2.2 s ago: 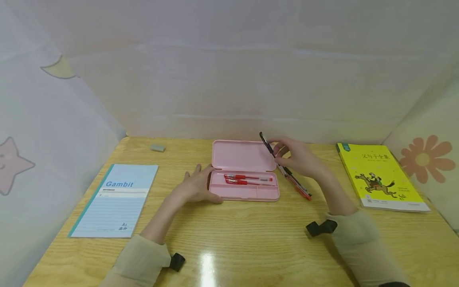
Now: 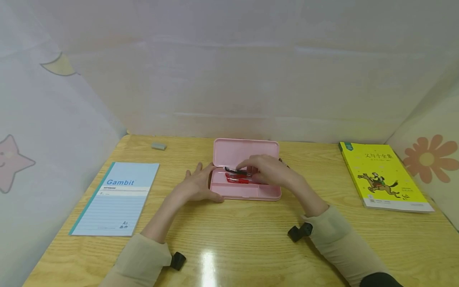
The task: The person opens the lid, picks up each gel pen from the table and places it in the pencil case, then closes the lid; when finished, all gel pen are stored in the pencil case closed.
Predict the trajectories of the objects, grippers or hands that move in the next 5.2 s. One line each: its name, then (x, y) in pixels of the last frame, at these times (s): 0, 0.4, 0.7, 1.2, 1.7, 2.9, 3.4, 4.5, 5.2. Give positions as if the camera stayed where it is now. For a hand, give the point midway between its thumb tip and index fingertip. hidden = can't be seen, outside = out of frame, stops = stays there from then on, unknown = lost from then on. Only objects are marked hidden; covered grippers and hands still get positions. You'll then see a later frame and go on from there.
black gel pen: (295, 177) (295, 177) (295, 177) (295, 177) (295, 177) (295, 177) (296, 177) (299, 173) (296, 154)
right hand: (238, 174) (238, 176) (240, 172) (265, 149) (284, 150) (285, 169) (285, 171) (288, 168) (288, 149)

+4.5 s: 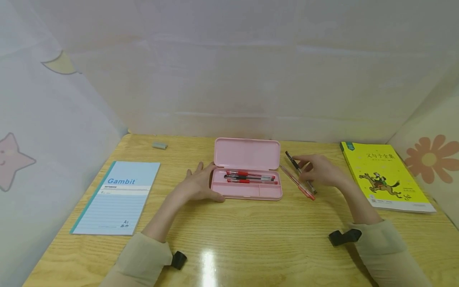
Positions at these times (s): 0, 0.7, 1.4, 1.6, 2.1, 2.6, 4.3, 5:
black gel pen: (301, 172) (298, 154) (274, 140) (268, 140) (262, 148) (256, 157) (250, 172) (251, 175)
right hand: (290, 167) (289, 148) (266, 135) (259, 136) (252, 145) (245, 154) (241, 172) (263, 155)

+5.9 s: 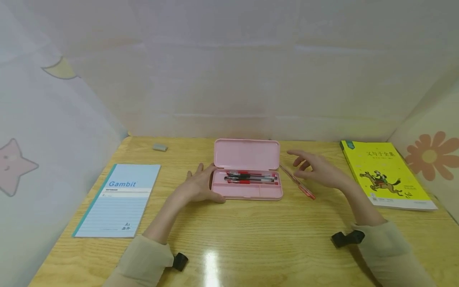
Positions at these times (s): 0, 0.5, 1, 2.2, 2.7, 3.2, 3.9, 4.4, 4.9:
red gel pen: (298, 183) (298, 183) (298, 183) (301, 180) (306, 168) (292, 152) (264, 155) (255, 164) (254, 173)
right hand: (285, 163) (285, 171) (285, 176) (290, 175) (294, 160) (281, 146) (251, 150) (244, 161) (243, 171)

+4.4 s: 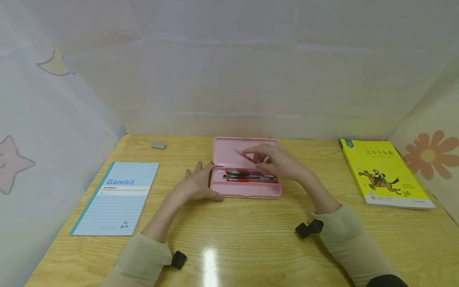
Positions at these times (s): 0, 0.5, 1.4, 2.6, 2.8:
red gel pen: (255, 162) (253, 171) (250, 176) (252, 179) (252, 179)
right hand: (243, 159) (242, 169) (241, 174) (249, 152) (256, 140)

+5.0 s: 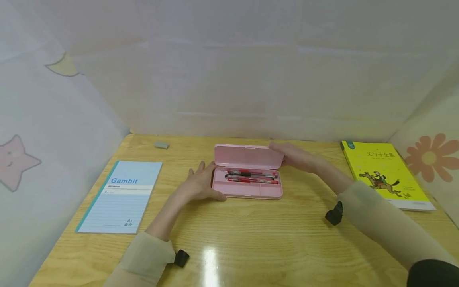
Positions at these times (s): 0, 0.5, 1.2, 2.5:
left hand: (217, 179) (212, 176) (228, 180) unknown
right hand: (261, 150) (260, 163) (254, 181) (247, 186)

